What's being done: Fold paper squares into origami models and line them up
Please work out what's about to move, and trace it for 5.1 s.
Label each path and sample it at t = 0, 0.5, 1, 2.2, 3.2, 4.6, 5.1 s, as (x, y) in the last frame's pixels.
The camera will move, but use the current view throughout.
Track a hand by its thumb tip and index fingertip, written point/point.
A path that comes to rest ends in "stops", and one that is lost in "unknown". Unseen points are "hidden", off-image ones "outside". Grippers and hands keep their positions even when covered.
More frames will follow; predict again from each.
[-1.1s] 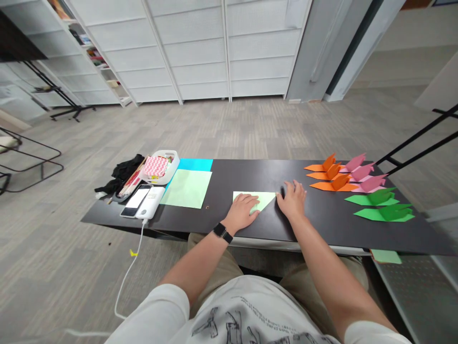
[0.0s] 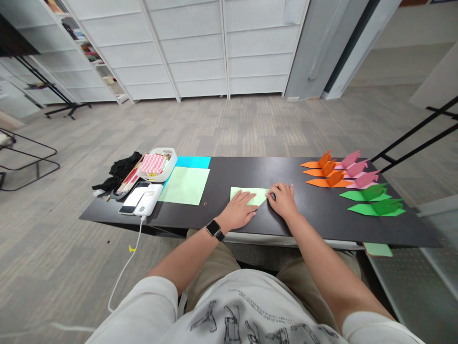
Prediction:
light green folded origami paper: (251, 195) (249, 196) (251, 197) (255, 186) (256, 195) stops
left hand: (254, 214)/(259, 210) (255, 219)/(258, 212) (254, 218)/(257, 212) (249, 194)/(249, 196) (246, 204)/(252, 196) (252, 207)/(252, 206) (253, 208)/(250, 210)
right hand: (268, 194)/(268, 195) (261, 202)/(261, 191) (275, 190)/(279, 181) (278, 189)/(279, 177) (277, 195)/(268, 186) (270, 195)/(269, 195) (269, 193)/(268, 194)

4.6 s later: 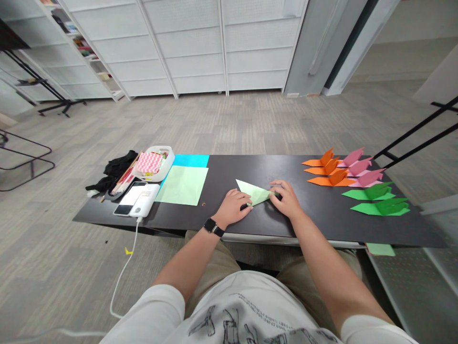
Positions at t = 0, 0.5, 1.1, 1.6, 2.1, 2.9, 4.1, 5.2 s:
left hand: (252, 208)/(252, 206) (254, 209)/(250, 210) (252, 208)/(250, 209) (252, 209)/(254, 203) (254, 208)/(255, 205) (255, 208)/(257, 200) stops
right hand: (271, 194)/(269, 195) (270, 193)/(269, 193) (268, 192)/(269, 191) (267, 191)/(268, 191) (269, 191)/(269, 188) (259, 201)/(264, 182) (280, 188)/(281, 180) (260, 204)/(264, 192)

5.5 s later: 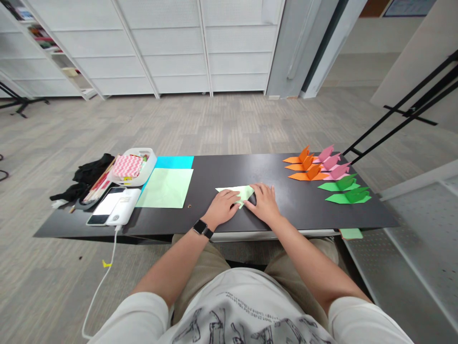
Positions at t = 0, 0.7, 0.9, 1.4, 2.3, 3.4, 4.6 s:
light green folded origami paper: (240, 193) (241, 195) (241, 192) (234, 190) (239, 157) (236, 157) (243, 186)
left hand: (240, 205)/(243, 200) (240, 207)/(242, 202) (238, 205)/(243, 201) (237, 202)/(237, 203) (230, 156)/(234, 161) (222, 159)/(224, 159) (237, 174)/(237, 170)
right hand: (246, 200)/(249, 187) (266, 180)/(270, 169) (260, 174)/(257, 168) (244, 187)/(240, 185) (247, 167)/(245, 166) (239, 171)/(236, 171) (247, 175)/(244, 170)

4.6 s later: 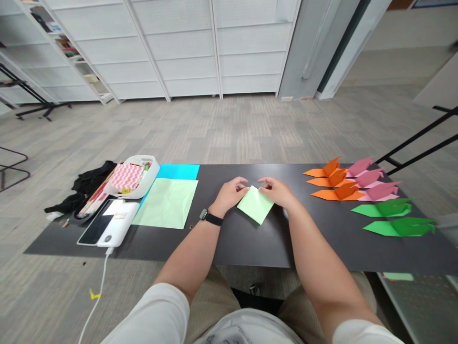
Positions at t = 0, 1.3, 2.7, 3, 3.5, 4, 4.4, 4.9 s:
light green folded origami paper: (255, 204) (257, 227) (258, 227) (258, 227) (259, 228) (261, 226) stops
left hand: (249, 190)/(249, 185) (253, 214)/(256, 212) (248, 218)/(251, 209) (254, 220)/(257, 211) (253, 220)/(258, 211) (254, 219)/(259, 212) (254, 220)/(259, 214) (258, 225)/(259, 216)
right hand: (260, 190)/(257, 184) (259, 210)/(254, 207) (259, 210)/(255, 207) (259, 211)/(256, 208) (259, 210)/(256, 209) (274, 219)/(267, 218) (290, 233)/(277, 229) (270, 212)/(264, 205)

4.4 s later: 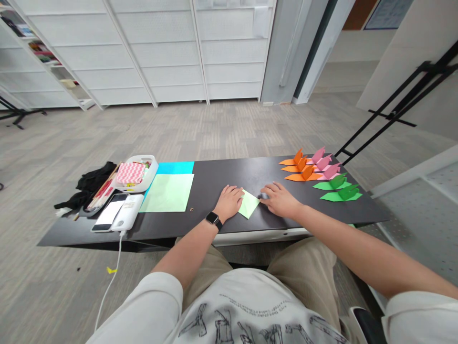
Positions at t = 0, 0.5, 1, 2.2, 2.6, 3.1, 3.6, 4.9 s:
light green folded origami paper: (248, 204) (247, 203) (246, 205) (244, 193) (238, 175) (237, 175) (239, 179) (240, 184)
left hand: (241, 199)/(245, 195) (245, 202)/(246, 196) (245, 203)/(244, 191) (244, 202)/(245, 197) (240, 187)/(238, 176) (233, 181)/(233, 177) (236, 187)/(237, 185) (239, 190)/(241, 185)
right hand: (268, 205)/(259, 204) (253, 192)/(248, 188) (247, 195)/(242, 191) (255, 186)/(250, 181) (251, 166)/(247, 158) (251, 176)/(241, 169) (248, 176)/(243, 176) (243, 178)/(243, 179)

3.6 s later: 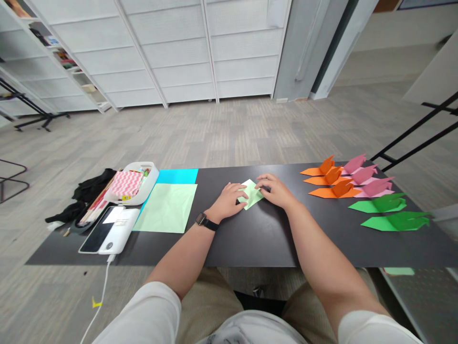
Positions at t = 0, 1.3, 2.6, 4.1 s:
right hand: (262, 189)/(255, 190) (255, 192)/(254, 192) (258, 187)/(260, 183) (252, 200)/(253, 184)

